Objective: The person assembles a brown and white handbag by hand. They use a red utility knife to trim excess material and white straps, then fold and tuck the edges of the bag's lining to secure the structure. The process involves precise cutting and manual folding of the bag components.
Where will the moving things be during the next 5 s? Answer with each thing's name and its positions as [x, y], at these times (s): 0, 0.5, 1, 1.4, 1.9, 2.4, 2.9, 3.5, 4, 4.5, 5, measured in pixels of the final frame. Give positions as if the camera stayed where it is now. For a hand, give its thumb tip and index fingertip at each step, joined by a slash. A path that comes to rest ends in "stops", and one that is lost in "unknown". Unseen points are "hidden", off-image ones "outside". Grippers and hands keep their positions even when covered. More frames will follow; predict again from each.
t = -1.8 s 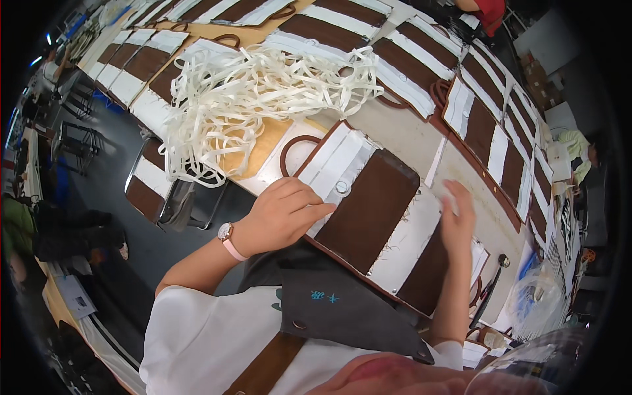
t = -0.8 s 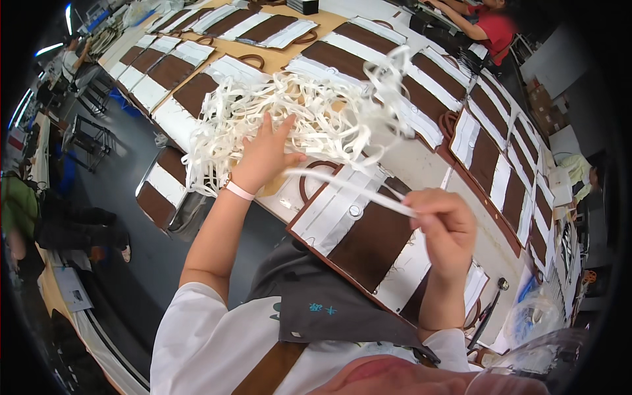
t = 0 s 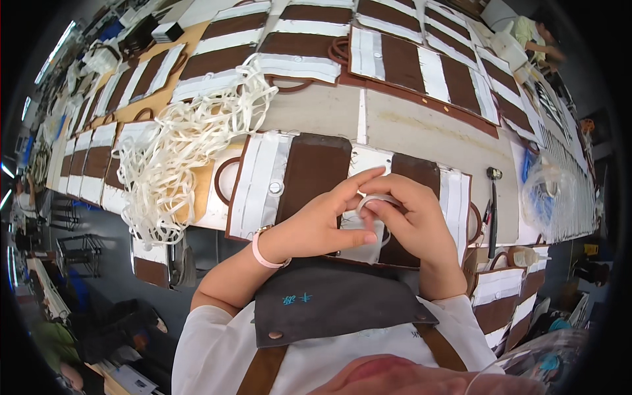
thin white strap: [375, 199] [371, 183] [372, 161] [371, 170] [373, 184] [370, 184] [372, 187] [370, 185] [373, 183] [352, 172] [346, 176]
left hand: [371, 227]/[379, 182] [296, 176]/[301, 168] [265, 135]/[274, 135] [272, 150]/[278, 152] [277, 173]/[282, 173] [268, 169]/[273, 169] [260, 162]/[262, 164] [261, 163]/[263, 166] [263, 164]/[265, 163] [262, 161]/[257, 157] [253, 161]/[254, 152]
right hand: [370, 205]/[364, 190] [442, 205]/[439, 199] [458, 196]/[454, 195] [460, 188]/[461, 190] [466, 196]/[469, 198] [459, 198]/[466, 200] [455, 206]/[461, 206] [453, 206]/[461, 205] [453, 204]/[460, 205] [474, 218]/[477, 215] [477, 217]/[480, 216]

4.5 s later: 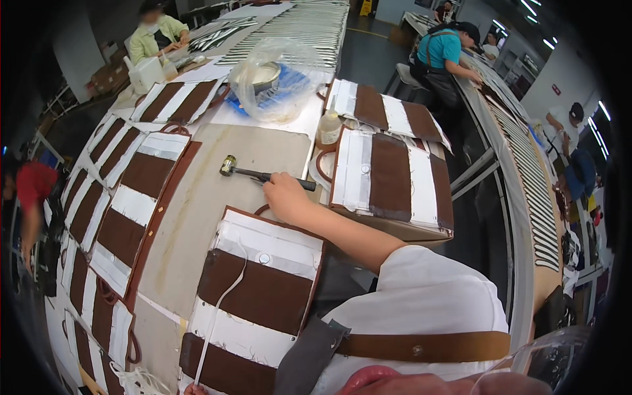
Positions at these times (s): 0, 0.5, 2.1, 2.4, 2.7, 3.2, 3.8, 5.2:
brown and white handbag panel: [247, 321] [247, 321] [260, 323] stops
thin white strap: [217, 305] [221, 310] [237, 306] stops
red-handled thread snips: [259, 180] hidden [236, 239] [236, 245] [233, 244] stops
left hand: [197, 387]/[195, 386] [197, 392]/[190, 387] [215, 241]/[219, 238] [213, 241]/[219, 241] [215, 242]/[220, 241] [217, 243]/[220, 241] [217, 242]/[219, 243] [213, 241]/[213, 237]
right hand: [270, 197]/[268, 193] [271, 191]/[271, 185] [237, 227]/[238, 253] [236, 233]/[239, 260] [235, 233]/[240, 260] [236, 233]/[238, 259] [233, 233]/[231, 251] [231, 234]/[232, 256]

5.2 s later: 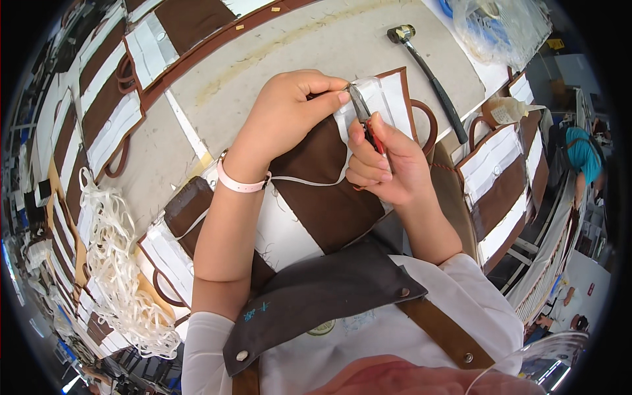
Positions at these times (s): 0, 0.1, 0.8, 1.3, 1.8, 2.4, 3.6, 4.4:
red-handled thread snips: [366, 123] [368, 126] [369, 128] [387, 129] [391, 120] [383, 137] [376, 132] [382, 132]
left hand: [344, 97]/[342, 91] [345, 99]/[343, 93] [350, 105]/[351, 98] [353, 107]/[352, 105] [358, 115]/[359, 110] [359, 107]/[358, 105] stops
right hand: [378, 113]/[363, 140] [376, 115]/[362, 141] [376, 115]/[372, 147] [399, 115]/[373, 147] [397, 106]/[385, 136] [392, 122]/[378, 153] [384, 119]/[378, 155] [392, 116]/[378, 153]

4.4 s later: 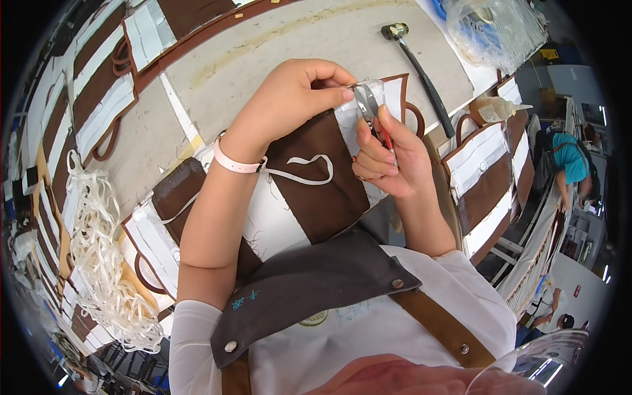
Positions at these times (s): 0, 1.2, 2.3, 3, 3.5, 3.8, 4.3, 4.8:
red-handled thread snips: [374, 118] [392, 92] [414, 90] [369, 138] [343, 109] [338, 107] [331, 104] [330, 103]
left hand: [352, 95]/[352, 94] [346, 91]/[344, 90] [341, 87]/[341, 81] [339, 110]/[325, 116] [312, 112]/[304, 118] [314, 114]/[306, 116] [313, 103]/[311, 99] [310, 103]/[312, 98]
right hand: [384, 104]/[369, 137] [369, 96]/[371, 87] [392, 91]/[383, 99] [355, 110]/[352, 127] [342, 114]/[346, 129] [338, 115]/[341, 129] [331, 113]/[334, 126] [331, 114]/[336, 126]

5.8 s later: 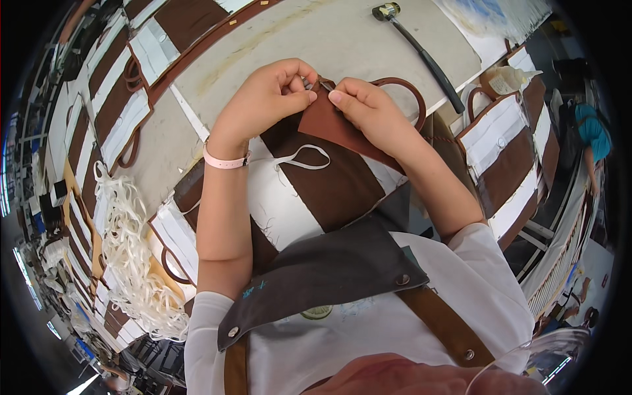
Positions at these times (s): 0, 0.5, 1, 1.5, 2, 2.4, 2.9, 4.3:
red-handled thread snips: [329, 87] [332, 90] [331, 86] [329, 82] [335, 88] [345, 89] [338, 85] [405, 48]
right hand: [329, 96]/[337, 110] [333, 99]/[345, 114] [329, 93]/[342, 111] [329, 86]/[340, 104] [337, 95]/[347, 112] [347, 86]/[353, 106] [341, 91]/[347, 111] [396, 52]/[400, 34]

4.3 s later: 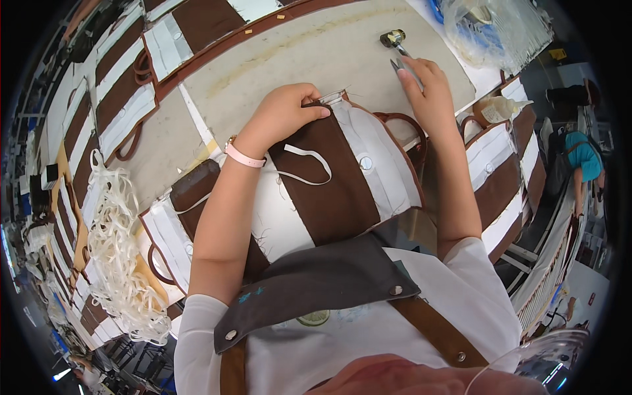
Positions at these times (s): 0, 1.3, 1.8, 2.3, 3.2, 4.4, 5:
brown and white handbag panel: [284, 202] [278, 185] [276, 186] [285, 180] [289, 179] [285, 183] [284, 182]
left hand: [325, 112]/[317, 106] [239, 131]/[234, 130] [234, 136]/[233, 130] [332, 81]/[325, 84] [329, 85]/[324, 76] [319, 81]/[320, 69] [334, 79]/[330, 71]
right hand: [398, 78]/[403, 61] [364, 60]/[363, 59] [346, 74]/[342, 71] [346, 72]/[343, 72] [344, 72]/[355, 80] [348, 73]/[341, 65] [347, 73]/[343, 69]

